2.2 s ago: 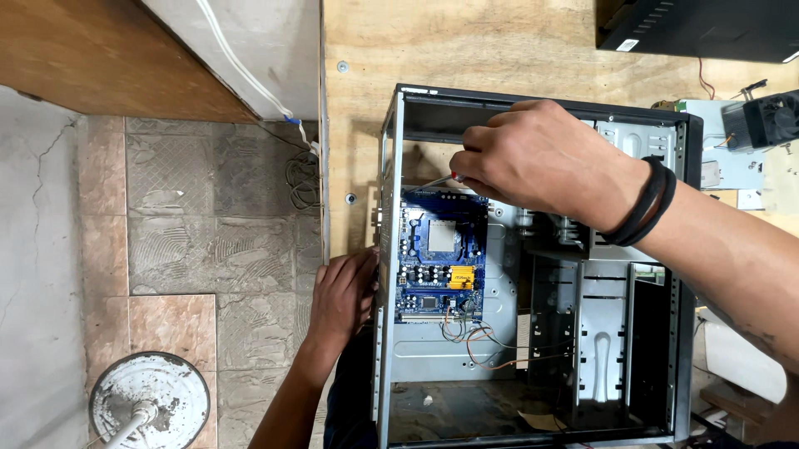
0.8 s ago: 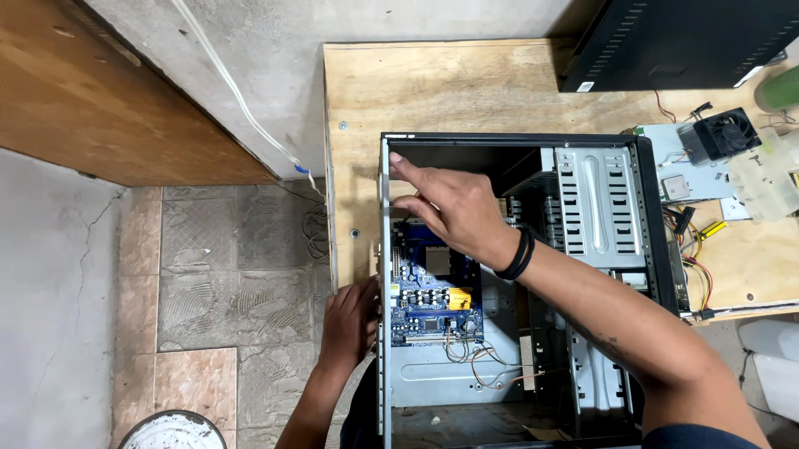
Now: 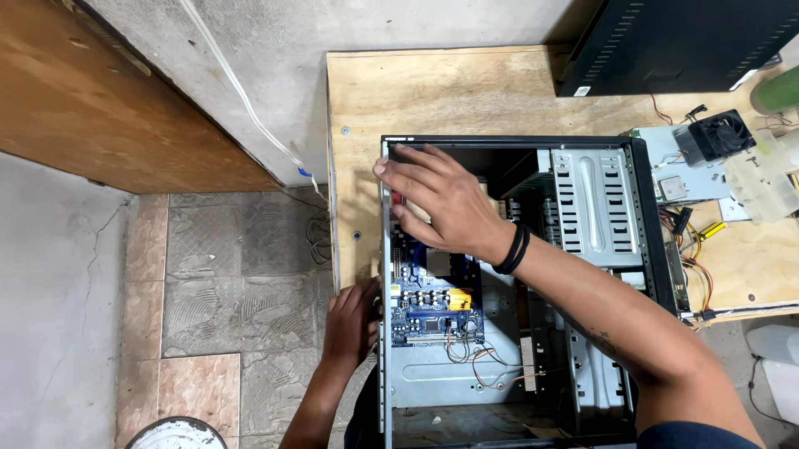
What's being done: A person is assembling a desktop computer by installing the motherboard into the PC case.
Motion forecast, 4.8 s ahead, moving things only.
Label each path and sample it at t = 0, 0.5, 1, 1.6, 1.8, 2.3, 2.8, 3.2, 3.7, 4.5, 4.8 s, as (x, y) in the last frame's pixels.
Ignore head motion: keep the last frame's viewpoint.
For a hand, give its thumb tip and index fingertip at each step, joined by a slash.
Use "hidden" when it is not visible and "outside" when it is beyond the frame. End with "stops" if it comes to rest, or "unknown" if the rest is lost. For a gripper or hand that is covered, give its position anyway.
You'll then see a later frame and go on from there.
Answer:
red-handled screwdriver: (397, 198) hidden hidden (409, 202) (410, 202) (412, 200) (414, 199) (418, 210) (428, 203) (622, 227) (637, 264)
left hand: (379, 317)/(381, 284) (379, 317)/(382, 284) (379, 322)/(381, 286) (375, 320)/(380, 285) (378, 322)/(381, 284) (380, 313)/(381, 283) (379, 313)/(379, 284) (381, 315)/(380, 283) (382, 313)/(381, 282) (384, 301)/(383, 275) (385, 302)/(383, 276)
right hand: (390, 207)/(375, 174) (386, 210)/(376, 187) (393, 202)/(382, 183) (405, 208)/(387, 182) (402, 203)/(381, 173) (404, 213)/(382, 188) (410, 203)/(397, 179) (413, 214)/(393, 187) (420, 200)/(411, 171) (663, 158)/(680, 135) (671, 207)/(689, 167)

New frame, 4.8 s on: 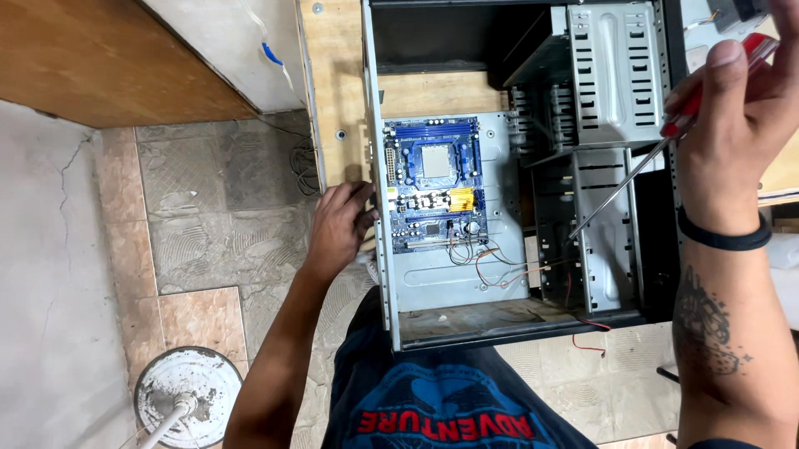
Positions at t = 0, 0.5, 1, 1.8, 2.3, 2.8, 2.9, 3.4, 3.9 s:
red-handled screwdriver: (672, 130) (586, 127) (585, 118) (577, 116) (582, 115) (590, 122) (592, 122) (600, 117) (607, 97)
left hand: (379, 210)/(375, 184) (379, 214)/(376, 188) (371, 216)/(375, 191) (369, 221)/(377, 201) (366, 222)/(377, 198) (365, 219)/(368, 204) (365, 216)/(371, 200) (361, 242)/(354, 204) (393, 370)/(384, 286)
right hand: (729, 45)/outside (619, 70)/(643, 37) (627, 63)/(645, 42) (618, 57)/(629, 44) (629, 54)/(640, 40) (638, 59)/(655, 46) (641, 61)/(656, 46) (658, 54)/(673, 40) (678, 30)/(686, 14)

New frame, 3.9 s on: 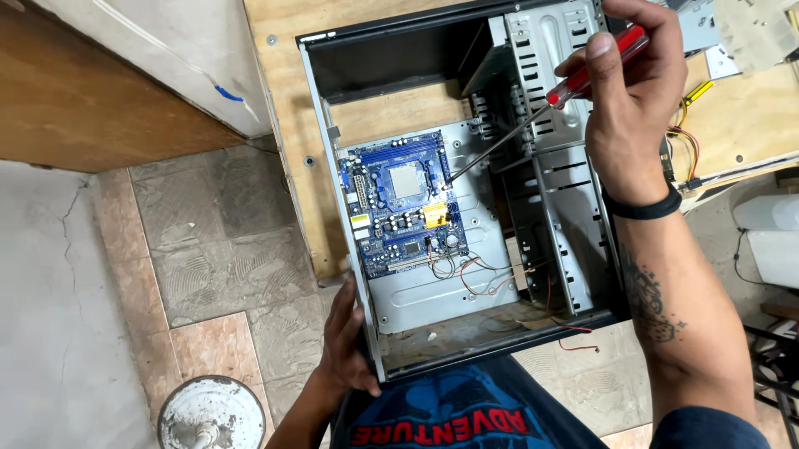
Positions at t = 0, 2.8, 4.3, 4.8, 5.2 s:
red-handled screwdriver: (552, 101) (773, 112) (774, 122) (755, 130) (740, 140)
small metal screw: hidden (720, 19) (783, 89) (775, 122) (731, 179)
right hand: (600, 34)/(611, 15) (727, 24)/(716, 15) (771, 80)/(757, 92) (763, 108)/(739, 107) (740, 136)/(729, 127)

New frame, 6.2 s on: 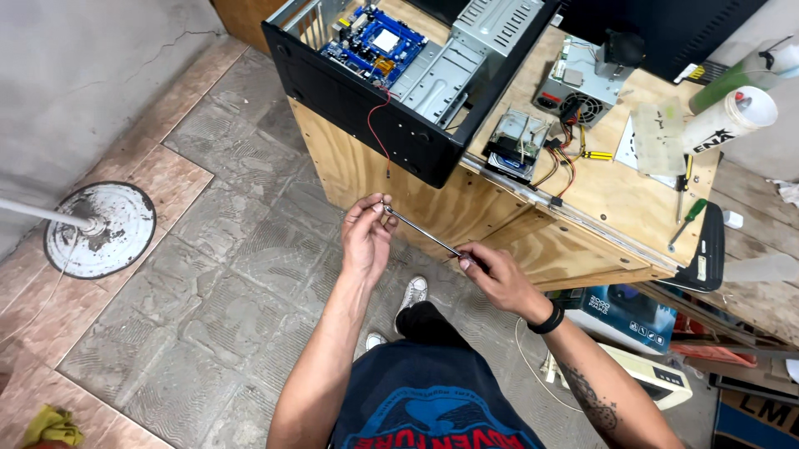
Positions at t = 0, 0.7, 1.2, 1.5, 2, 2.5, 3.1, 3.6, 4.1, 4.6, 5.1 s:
red-handled screwdriver: (452, 251) (463, 159) (484, 81) (473, 57) (418, 17) (415, 28) (444, 26) (431, 16) (419, 14) (414, 14) (412, 16)
small metal screw: (386, 207) (392, 116) (411, 52) hidden hidden hidden (387, 20) (389, 22) (384, 16) stops
left hand: (382, 207)/(379, 194) (394, 121)/(389, 109) (410, 54)/(411, 52) (400, 35)/(408, 22) outside outside (313, 12)/(322, 5) (326, 74)/(334, 77) (328, 93)/(334, 94) (321, 111)/(341, 110) (322, 106)/(348, 112)
right hand: (461, 264)/(454, 257) (472, 176)/(464, 166) (496, 97)/(489, 88) (496, 73)/(485, 68) (443, 37)/(428, 33) (424, 45)/(422, 31) (456, 42)/(466, 33) (439, 20)/(449, 23) (422, 17)/(429, 19) (418, 17)/(425, 19) (415, 19)/(423, 21)

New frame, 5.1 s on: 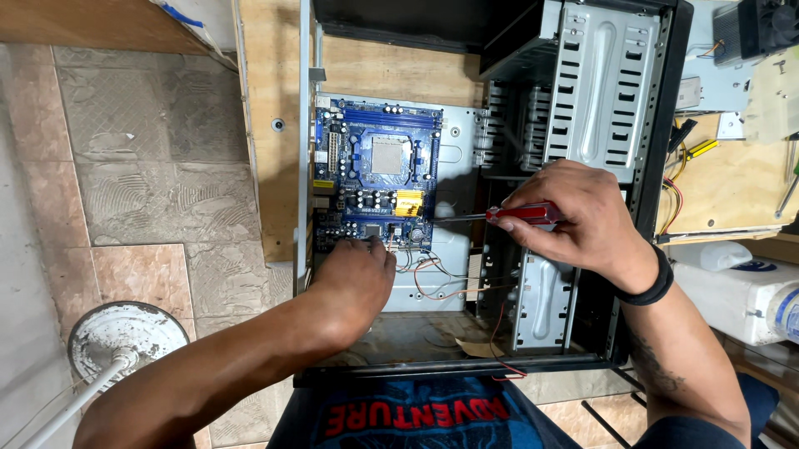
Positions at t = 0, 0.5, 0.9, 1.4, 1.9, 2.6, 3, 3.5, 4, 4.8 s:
red-handled screwdriver: (491, 216) (481, 228) (463, 243) (459, 257) (462, 256) (471, 252) (460, 254) hidden hidden hidden
left hand: (362, 288)/(387, 259) (361, 289)/(389, 262) (367, 284)/(389, 264) (368, 309)/(393, 256) (369, 314)/(390, 254) (373, 314)/(393, 251) (385, 306)/(389, 255) (456, 159)/(477, 147) (497, 149)/(508, 139) (502, 157)/(509, 142)
right hand: (498, 219)/(507, 209) (484, 239)/(481, 205) (469, 260)/(453, 238) (457, 271)/(447, 238) (469, 266)/(454, 228) (473, 255)/(452, 227) (462, 254)/(450, 219) (456, 243)/(450, 210) (459, 251)/(446, 230) (459, 253)/(453, 231)

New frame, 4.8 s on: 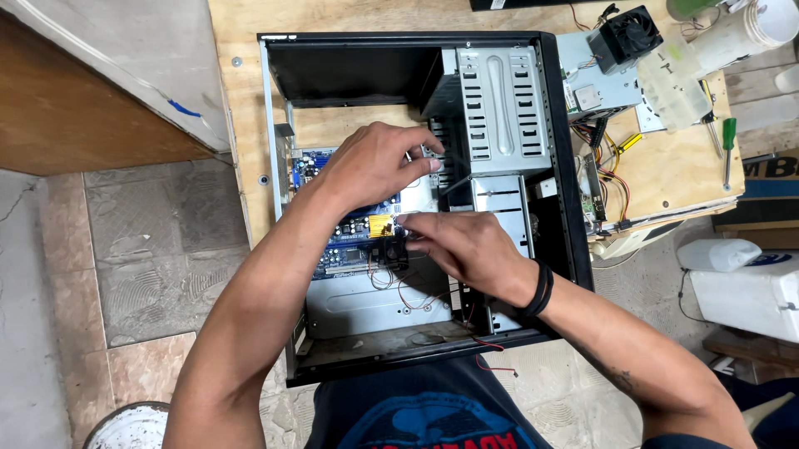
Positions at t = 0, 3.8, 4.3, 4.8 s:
right hand: (413, 246)/(400, 224) (644, 129)/(642, 120) (634, 90)/(630, 80) (645, 104)/(635, 107)

